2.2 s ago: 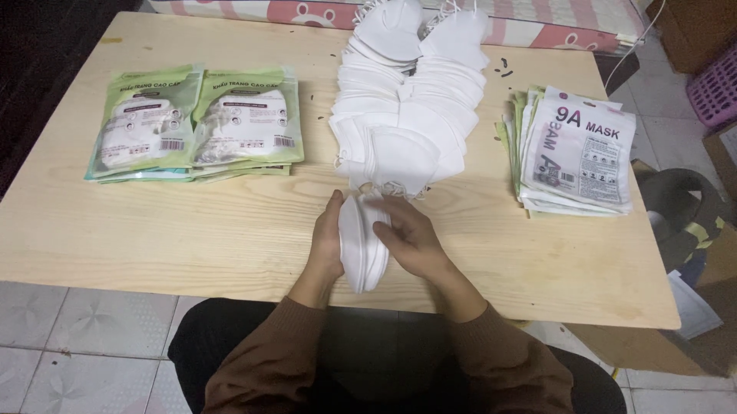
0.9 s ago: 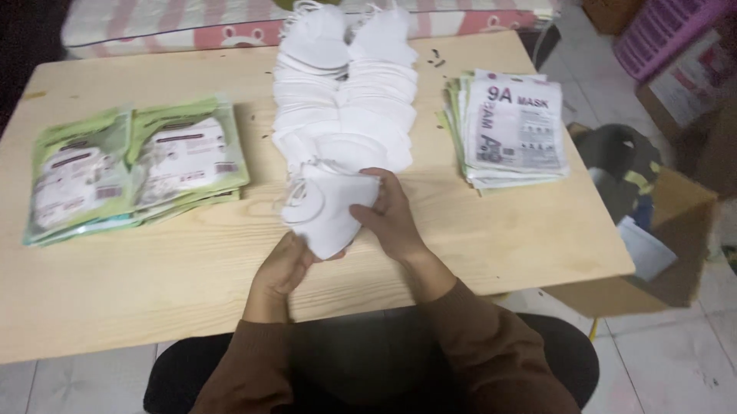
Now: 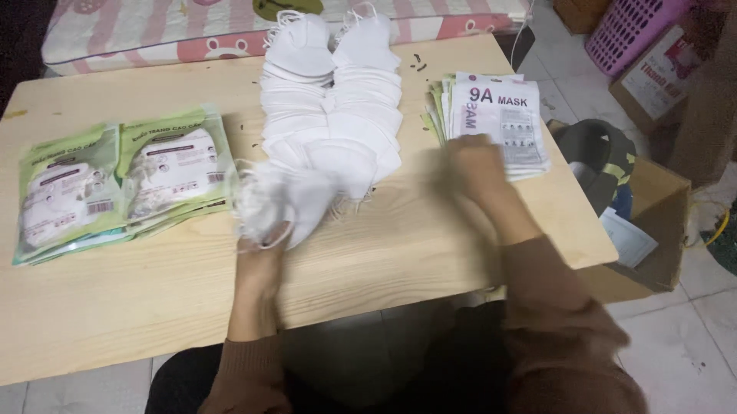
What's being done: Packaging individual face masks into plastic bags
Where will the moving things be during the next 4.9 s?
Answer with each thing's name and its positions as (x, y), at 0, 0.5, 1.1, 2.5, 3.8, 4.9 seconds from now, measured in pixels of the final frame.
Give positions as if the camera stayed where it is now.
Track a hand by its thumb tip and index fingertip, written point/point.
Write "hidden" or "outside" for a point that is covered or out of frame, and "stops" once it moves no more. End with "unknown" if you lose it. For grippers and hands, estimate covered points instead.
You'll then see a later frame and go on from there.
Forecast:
stack of white face masks: (282, 205) (152, 207) (131, 218) (366, 231) (363, 248) hidden
white 9A mask bag with purple lettering: (499, 121) (492, 111) (351, 245) (275, 257) (303, 261) (347, 304)
left hand: (294, 219)/(279, 206) (175, 228)/(154, 213) (159, 237)/(120, 229) (336, 263)/(331, 232) (356, 256)/(347, 218) (358, 254)/(356, 246)
right hand: (459, 167)/(454, 150) (504, 160)/(502, 164) (301, 233)/(289, 191) (369, 233)/(367, 214) (350, 260)/(350, 252) (358, 287)/(357, 280)

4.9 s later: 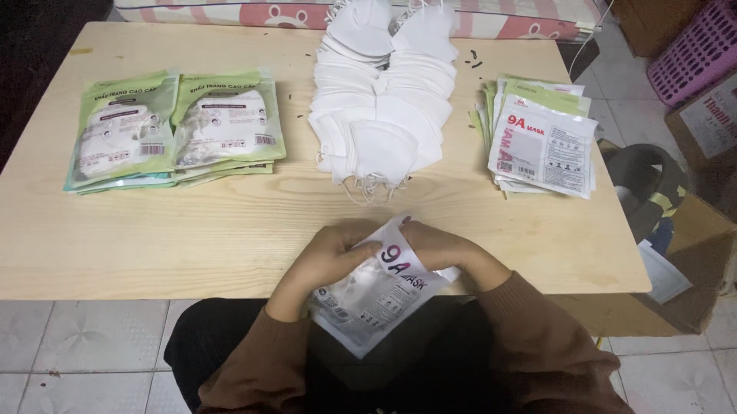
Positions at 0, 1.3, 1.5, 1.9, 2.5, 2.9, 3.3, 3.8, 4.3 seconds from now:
white 9A mask bag with purple lettering: (374, 287) (386, 223) (394, 218) (407, 201) (367, 153) (109, 86) (129, 123) stops
left hand: (393, 240)/(390, 233) (352, 211)/(349, 194) (350, 209)/(350, 197) (362, 217)/(358, 196) (335, 202)/(327, 194) (87, 139)/(63, 101) (127, 157)/(136, 136) (255, 181)/(257, 133) (338, 186)/(338, 172)
right hand: (383, 274)/(383, 267) (418, 184)/(414, 183) (425, 178)/(422, 175) (442, 168)/(439, 163) (451, 161)/(435, 162) (457, 165)/(441, 163) (447, 175)/(433, 170) (396, 160)/(401, 142) (398, 153)/(401, 144)

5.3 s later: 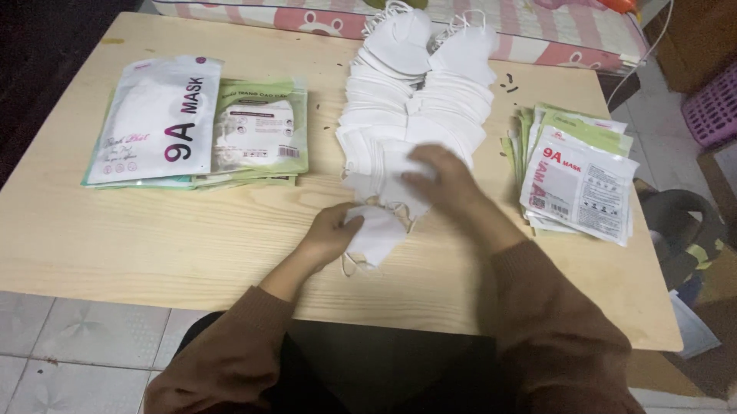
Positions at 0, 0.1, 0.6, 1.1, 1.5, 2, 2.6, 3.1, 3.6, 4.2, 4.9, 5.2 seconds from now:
stack of white face masks: (375, 233) (380, 239) (376, 243) (398, 268) (395, 255) (384, 250) (378, 237) (396, 254) (396, 260) (396, 263) (392, 256) (387, 250)
spread pile of white face masks: (405, 147) (405, 149) (403, 171) stops
white folded face mask: hidden hidden hidden hidden hidden (410, 212) (442, 228) (404, 257) hidden hidden hidden hidden
white folded face mask: hidden hidden hidden hidden hidden hidden hidden hidden hidden (407, 206) (408, 209) (433, 201)
left hand: (360, 219)/(364, 211) (365, 221)/(370, 210) (362, 223)/(370, 217) (384, 242)/(395, 247) (384, 235)/(389, 230) (362, 225)/(372, 222) (344, 218)/(356, 215) (362, 224)/(377, 220) (373, 229)/(385, 226) (378, 235)/(389, 232) (367, 230)/(376, 227) (359, 226)/(367, 223)
right hand: (406, 174)/(409, 156) (398, 143)/(414, 110) (371, 156)/(397, 130) (409, 177)/(413, 160) (414, 215)/(418, 200) (423, 207)/(421, 200) (438, 208)/(442, 195) (401, 229)/(401, 222) (398, 228)/(397, 224) (420, 219)/(426, 190) (422, 213)/(425, 198) (454, 182)/(461, 176)

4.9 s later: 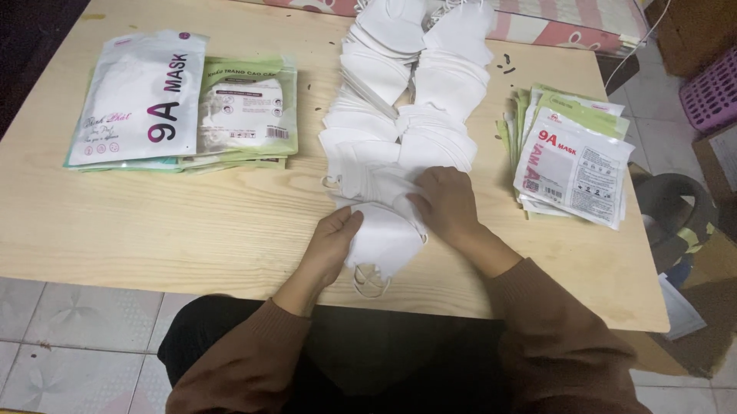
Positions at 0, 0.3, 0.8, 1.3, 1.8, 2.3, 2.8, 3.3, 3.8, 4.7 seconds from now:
white folded face mask: (400, 192) (425, 183) (392, 231) hidden hidden hidden hidden hidden hidden hidden
white folded face mask: hidden hidden hidden hidden (394, 184) (425, 173) (386, 226) hidden hidden hidden
white folded face mask: hidden hidden hidden hidden hidden hidden hidden (390, 182) (394, 185) (394, 224)
left hand: (358, 213)/(367, 210) (350, 209)/(359, 207) (347, 202)/(360, 204) (355, 207)/(366, 205) (352, 205)/(363, 203) (346, 203)/(355, 201) (344, 201)/(358, 200) (351, 205)/(361, 200) (351, 204)/(361, 200) (343, 200)/(357, 196)
right hand: (414, 195)/(417, 181) (446, 163)/(453, 158) (397, 207)/(398, 203) (395, 203)/(396, 201) (410, 198)/(415, 171) (450, 158)/(453, 153) (395, 206)/(394, 202) (406, 193)/(408, 178) (409, 192)/(413, 186) (402, 206)/(401, 193)

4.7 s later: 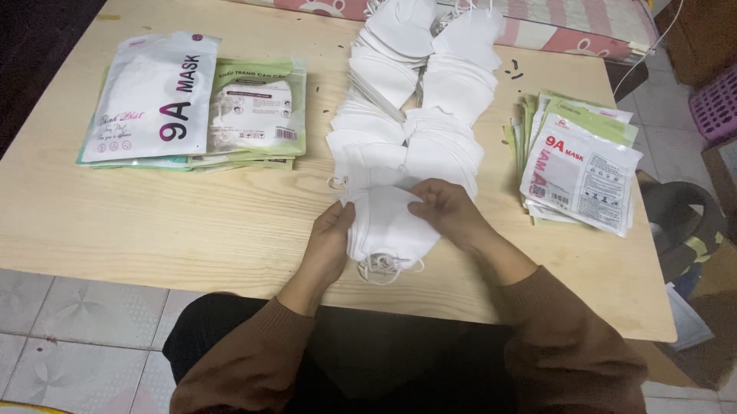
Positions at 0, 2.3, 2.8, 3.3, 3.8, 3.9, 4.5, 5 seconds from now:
stack of white face masks: (386, 228) (385, 229) (394, 245) (392, 243) (388, 233) (382, 226) (387, 235) (403, 272)
white folded face mask: hidden hidden hidden (393, 193) (433, 171) (433, 169) (391, 235) hidden
left hand: (350, 200)/(364, 197) (356, 206)/(360, 197) (371, 217)/(374, 207) (374, 222)/(369, 197) (363, 216)/(369, 204) (357, 209)/(361, 197) (360, 208)/(366, 208) (392, 242)/(400, 242)
right hand: (408, 207)/(408, 195) (275, 376)/(247, 371) (409, 195)/(419, 173) (403, 203)/(410, 178) (443, 160)/(448, 153) (446, 163)/(451, 155) (409, 200)/(404, 195) (401, 200)/(409, 181)

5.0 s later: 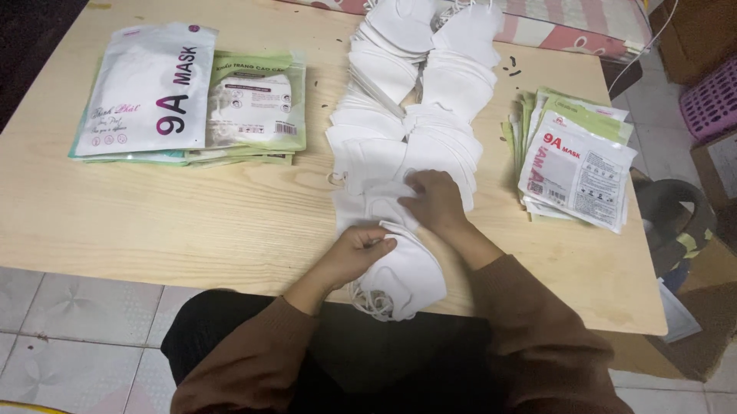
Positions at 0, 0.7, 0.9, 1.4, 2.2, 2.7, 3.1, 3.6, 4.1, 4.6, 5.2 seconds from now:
stack of white face masks: (403, 271) (376, 218) (379, 224) (292, 168) (364, 217) (384, 242) (394, 240) (394, 245) (386, 228) (389, 226) (385, 222)
white folded face mask: hidden hidden hidden hidden hidden hidden hidden (441, 172) (439, 176) (435, 161) (392, 218)
left hand: (393, 241)/(400, 241) (337, 189)/(352, 192) (355, 200)/(362, 200) (250, 162)/(257, 153) (343, 191)/(352, 189) (369, 212)/(377, 206) (364, 205)/(374, 205) (374, 214)/(381, 212) (359, 199)/(366, 195) (363, 205)/(367, 193) (346, 196)/(361, 191)
right hand: (401, 198)/(409, 180) (402, 198)/(402, 189) (390, 205)/(389, 196) (361, 234)/(358, 218) (374, 236)/(375, 210) (382, 222)/(377, 203) (401, 212)/(397, 206) (391, 213)/(391, 207) (444, 179)/(457, 154) (463, 149)/(466, 147) (406, 199)/(408, 192)

